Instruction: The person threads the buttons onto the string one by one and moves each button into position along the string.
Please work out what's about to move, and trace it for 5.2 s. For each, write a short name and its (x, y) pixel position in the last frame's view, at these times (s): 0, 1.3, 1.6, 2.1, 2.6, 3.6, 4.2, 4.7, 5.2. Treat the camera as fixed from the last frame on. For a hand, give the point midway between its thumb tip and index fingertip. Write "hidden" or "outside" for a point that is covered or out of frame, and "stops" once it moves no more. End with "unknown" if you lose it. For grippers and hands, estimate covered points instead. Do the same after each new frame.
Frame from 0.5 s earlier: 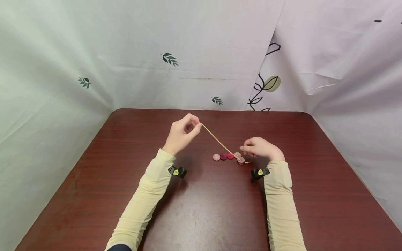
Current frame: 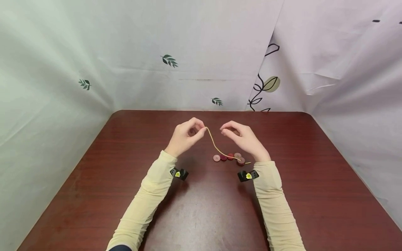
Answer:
yellow string: (217, 149) (225, 149) (227, 149) (231, 150) (231, 151) (230, 153) (230, 153) stops
left hand: (201, 129) (208, 137) (209, 138) (216, 155) (216, 161) (210, 164) (211, 163) (210, 162) (211, 157)
right hand: (219, 131) (214, 138) (216, 138) (216, 138) (216, 139) (216, 142) (215, 143) (215, 145) (215, 146)

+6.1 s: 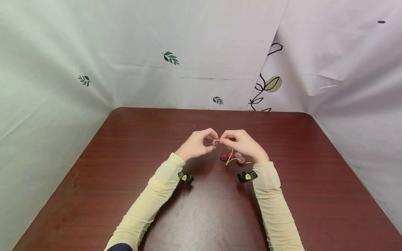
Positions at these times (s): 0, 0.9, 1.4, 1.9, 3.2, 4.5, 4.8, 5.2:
yellow string: (230, 155) (230, 157) (229, 157) (229, 158) (231, 159) (222, 148) (223, 145) (223, 143)
pale pink button: (215, 142) (216, 141) (217, 142) hidden hidden (222, 150) (227, 152) (233, 153)
left hand: (214, 144) (215, 143) (215, 143) (216, 146) (216, 146) (207, 132) (205, 130) (201, 128)
right hand: (219, 144) (218, 145) (217, 145) (217, 146) (219, 145) (223, 152) (228, 155) (235, 156)

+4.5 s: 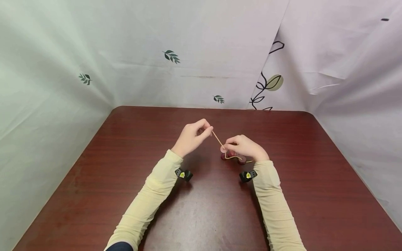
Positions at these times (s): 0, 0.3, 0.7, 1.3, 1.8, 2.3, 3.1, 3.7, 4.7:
yellow string: (223, 147) (224, 144) (224, 142) (221, 139) (220, 139) (220, 145) (220, 150) (234, 149) (241, 150)
pale pink button: (223, 149) (228, 151) (234, 152) (239, 155) stops
left hand: (208, 131) (206, 129) (202, 126) (196, 121) (195, 121) (199, 125) (207, 128) (212, 133) (223, 159)
right hand: (224, 151) (229, 154) (236, 155) (241, 157) (243, 159) (241, 156) (220, 131) (217, 136) (224, 137)

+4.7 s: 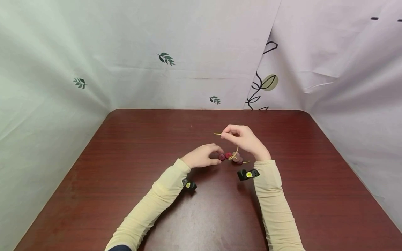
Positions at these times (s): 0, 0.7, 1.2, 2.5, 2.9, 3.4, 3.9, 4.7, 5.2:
dark magenta button: (222, 157) (220, 161) (219, 163) (219, 158) (217, 151) (213, 139) stops
left hand: (220, 159) (222, 165) (217, 168) (220, 162) (218, 152) (213, 140) stops

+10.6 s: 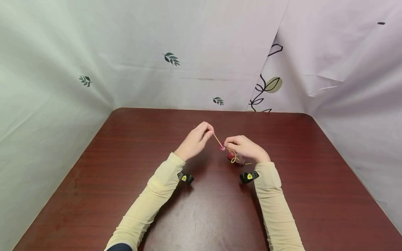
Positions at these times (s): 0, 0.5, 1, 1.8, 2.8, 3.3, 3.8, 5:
yellow string: (233, 153) (233, 153) (232, 153) (231, 155) (229, 156) (226, 158) (226, 158) (223, 150)
dark magenta button: (222, 149) (222, 150) (222, 150) (221, 153) (222, 155) (223, 158) (223, 159) (229, 158)
left hand: (211, 133) (211, 135) (212, 136) (210, 139) (208, 138) (208, 138) (208, 137) (202, 132)
right hand: (224, 148) (224, 150) (224, 151) (223, 153) (224, 156) (224, 159) (226, 160) (230, 159)

